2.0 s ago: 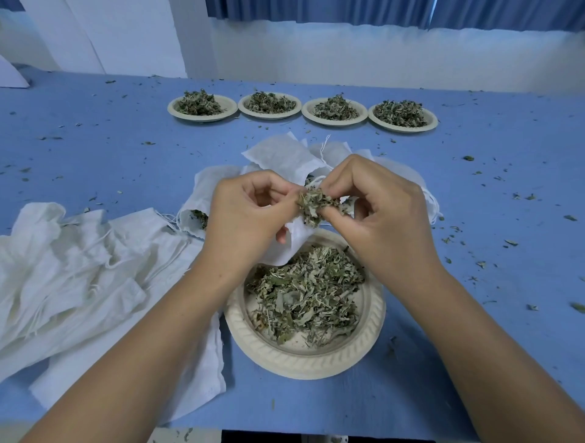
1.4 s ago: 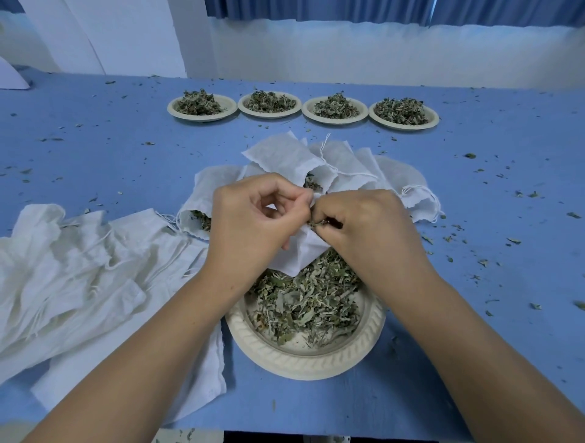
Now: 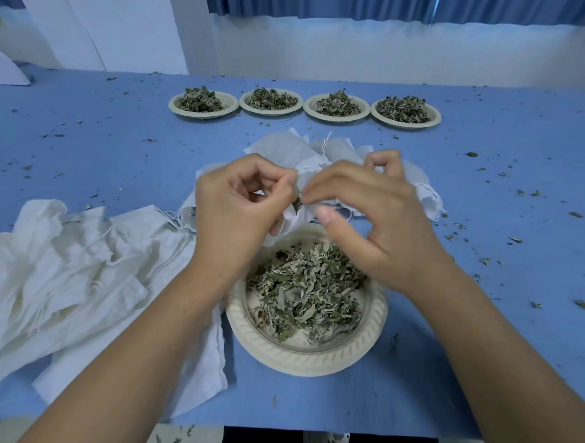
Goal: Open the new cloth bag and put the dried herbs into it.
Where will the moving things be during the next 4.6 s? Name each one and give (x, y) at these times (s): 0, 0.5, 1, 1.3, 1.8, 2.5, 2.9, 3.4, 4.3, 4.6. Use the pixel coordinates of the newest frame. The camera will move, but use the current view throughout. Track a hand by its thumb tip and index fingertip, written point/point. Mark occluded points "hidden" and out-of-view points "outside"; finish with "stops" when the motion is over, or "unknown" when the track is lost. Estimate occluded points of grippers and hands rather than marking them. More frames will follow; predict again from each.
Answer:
white cloth drawstring bag: (292, 219) (273, 185) (298, 206) (296, 215) (301, 229) (296, 226) (296, 227) (294, 215) (291, 194) (293, 196)
clump of dried herbs: hidden hidden (325, 257) (322, 211) (326, 220) (311, 201) (309, 210) hidden hidden hidden
left hand: (293, 172)/(295, 181) (248, 140)/(253, 152) (292, 199)/(293, 206) (292, 192)/(295, 198) (306, 188)/(303, 197) (296, 182)/(296, 190) (298, 183)/(297, 191) (282, 166)/(283, 180) (276, 159)/(273, 176) (276, 158)/(273, 175)
right hand: (311, 200)/(305, 210) (319, 238)/(329, 239) (312, 276)/(293, 259) (313, 221)/(317, 194) (312, 218)/(302, 209) (303, 220)/(310, 183) (307, 212)/(301, 213) (298, 224)/(296, 205) (306, 295)/(290, 267) (300, 289)/(289, 275)

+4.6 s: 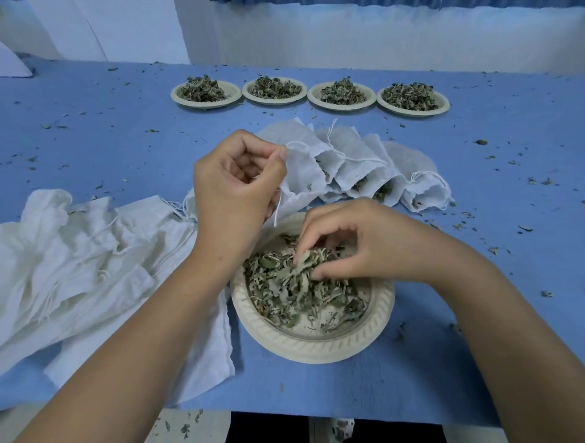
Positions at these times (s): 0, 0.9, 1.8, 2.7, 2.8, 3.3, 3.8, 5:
white cloth drawstring bag: (297, 183) (298, 201) (297, 212) (298, 208) (303, 196) (305, 192) (300, 205) (292, 179)
clump of dried herbs: (313, 263) (333, 181) (310, 189) (307, 198) hidden hidden hidden hidden
left hand: (280, 144)/(277, 161) (296, 160)/(294, 172) (300, 160)/(299, 170) (293, 154)/(289, 167) (301, 161)/(298, 171) (303, 161)/(297, 172) (296, 157)/(292, 170) (276, 143)/(276, 161)
right hand: (305, 277)/(293, 263) (337, 178)/(345, 147) (309, 192)/(309, 181) (331, 187)/(312, 197) (286, 219)/(298, 235) (285, 218)/(296, 234) (323, 187)/(313, 209) (300, 290)/(273, 276)

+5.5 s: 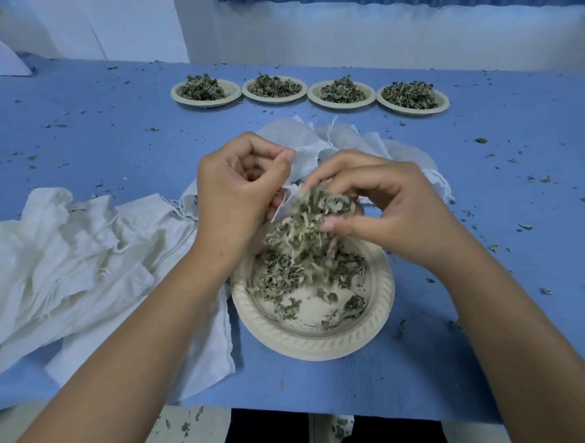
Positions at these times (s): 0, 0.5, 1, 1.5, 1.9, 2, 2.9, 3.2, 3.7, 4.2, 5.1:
white cloth drawstring bag: (297, 178) (293, 209) (299, 214) (301, 218) (304, 215) (304, 215) (303, 190) (303, 184) (308, 192) (304, 188) (293, 178)
clump of dried herbs: (313, 221) (320, 190) (323, 192) (314, 202) (319, 191) (323, 194) hidden hidden hidden hidden hidden
left hand: (291, 148)/(289, 158) (301, 157)/(299, 165) (301, 157)/(297, 168) (307, 164)/(306, 173) (306, 165)/(302, 173) (306, 165)/(303, 174) (300, 157)/(294, 170) (285, 145)/(280, 161) (298, 155)/(294, 168) (288, 146)/(284, 160) (273, 138)/(273, 153)
right hand: (312, 221)/(314, 209) (317, 193)/(322, 189) (317, 207)/(311, 169) (325, 186)/(308, 192) (302, 196)/(309, 188) (316, 183)/(314, 179) (304, 201)/(314, 239) (336, 176)/(331, 195) (324, 184)/(325, 187) (325, 195)/(322, 175) (283, 282)/(274, 251)

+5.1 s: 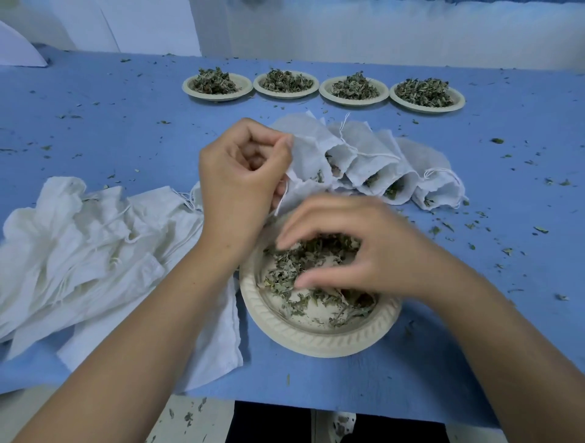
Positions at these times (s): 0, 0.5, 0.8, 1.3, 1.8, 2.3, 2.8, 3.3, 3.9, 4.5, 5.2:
white cloth drawstring bag: (305, 174) (314, 178) (315, 177) (316, 202) (313, 207) (310, 208) (310, 203) (317, 193) (321, 196) (311, 178) (312, 179)
clump of dried herbs: (302, 265) (312, 279) (308, 275) (344, 175) (340, 193) (332, 193) (325, 191) (319, 189) hidden hidden hidden
left hand: (287, 132)/(286, 147) (298, 141)/(295, 156) (299, 143)/(296, 158) (314, 159)/(313, 169) (314, 156)/(313, 168) (314, 154)/(310, 168) (310, 151)/(305, 165) (311, 152)/(307, 166) (322, 162)/(316, 172) (292, 138)/(290, 155) (295, 140)/(292, 157)
right hand: (293, 277)/(284, 246) (292, 312)/(271, 275) (294, 285)/(281, 280) (343, 172)/(345, 150) (322, 199)/(337, 178) (321, 210)/(341, 195) (329, 199)/(331, 187) (359, 165)/(340, 178) (296, 228)/(293, 238) (292, 303)/(284, 306) (307, 289)/(287, 297)

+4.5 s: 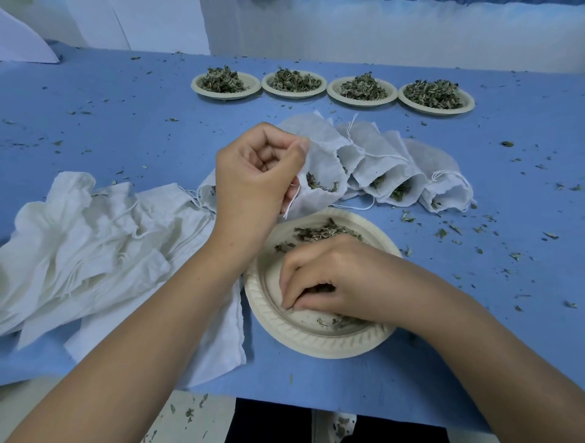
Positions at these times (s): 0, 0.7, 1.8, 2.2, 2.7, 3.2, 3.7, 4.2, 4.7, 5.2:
white cloth drawstring bag: (318, 178) (319, 179) (324, 206) (324, 203) (323, 182) (323, 182) (328, 185) (319, 198) (317, 204) (316, 189)
clump of dried herbs: (316, 289) (316, 284) (331, 197) (332, 204) hidden hidden hidden hidden hidden hidden
clump of dried herbs: hidden hidden hidden hidden hidden (335, 256) (355, 202) (326, 189) (331, 197) (322, 180)
left hand: (300, 138)/(298, 154) (303, 139)/(300, 156) (328, 158)/(323, 171) (329, 159)/(323, 171) (309, 142)/(305, 157) (309, 141)/(305, 157) (316, 150)/(312, 165) (320, 152)/(315, 166) (326, 156)/(322, 169) (311, 141)/(307, 156)
right hand: (296, 303)/(288, 305) (311, 289)/(292, 297) (338, 191)/(333, 195) (340, 191)/(329, 199) (315, 264)/(322, 272) (332, 262)/(314, 257) (360, 208)/(368, 198) (330, 201)/(332, 201) (323, 203)/(319, 197) (350, 190)/(333, 191)

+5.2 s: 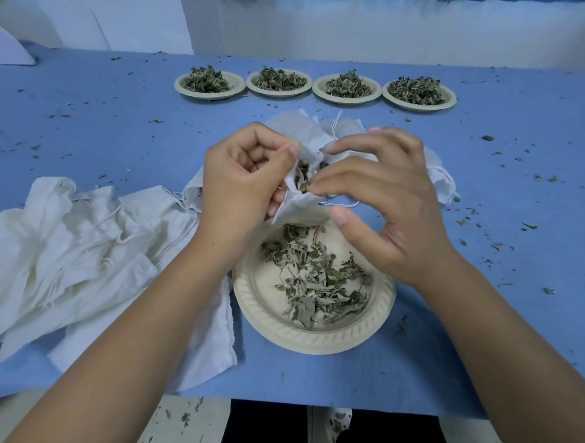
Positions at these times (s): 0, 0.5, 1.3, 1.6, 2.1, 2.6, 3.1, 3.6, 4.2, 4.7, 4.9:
white cloth drawstring bag: (302, 187) (312, 193) (307, 177) (309, 179) (309, 178) (310, 209) (310, 210) (299, 206) (311, 195) (310, 181) (313, 198)
clump of dried herbs: (306, 178) (317, 192) (304, 175) (306, 177) (306, 178) hidden hidden hidden hidden hidden hidden
clump of dried herbs: hidden hidden (297, 284) (301, 289) (301, 261) (331, 200) (330, 202) (313, 197) (310, 189) (308, 182) hidden
left hand: (295, 139)/(291, 155) (309, 152)/(305, 164) (290, 138)/(288, 154) (292, 141)/(290, 156) (294, 141)/(290, 157) (316, 157)/(313, 171) (319, 161)/(315, 173) (311, 155)/(308, 167) (313, 157)/(308, 169) (293, 138)/(288, 156) (317, 157)/(312, 172)
right hand: (334, 187)/(318, 188) (351, 172)/(316, 194) (298, 273)/(299, 266) (292, 318)/(271, 296) (303, 262)/(291, 259) (325, 195)/(314, 180) (325, 189)/(320, 186) (309, 207)/(301, 208) (305, 216)/(297, 222) (327, 184)/(334, 182) (301, 224)/(309, 229)

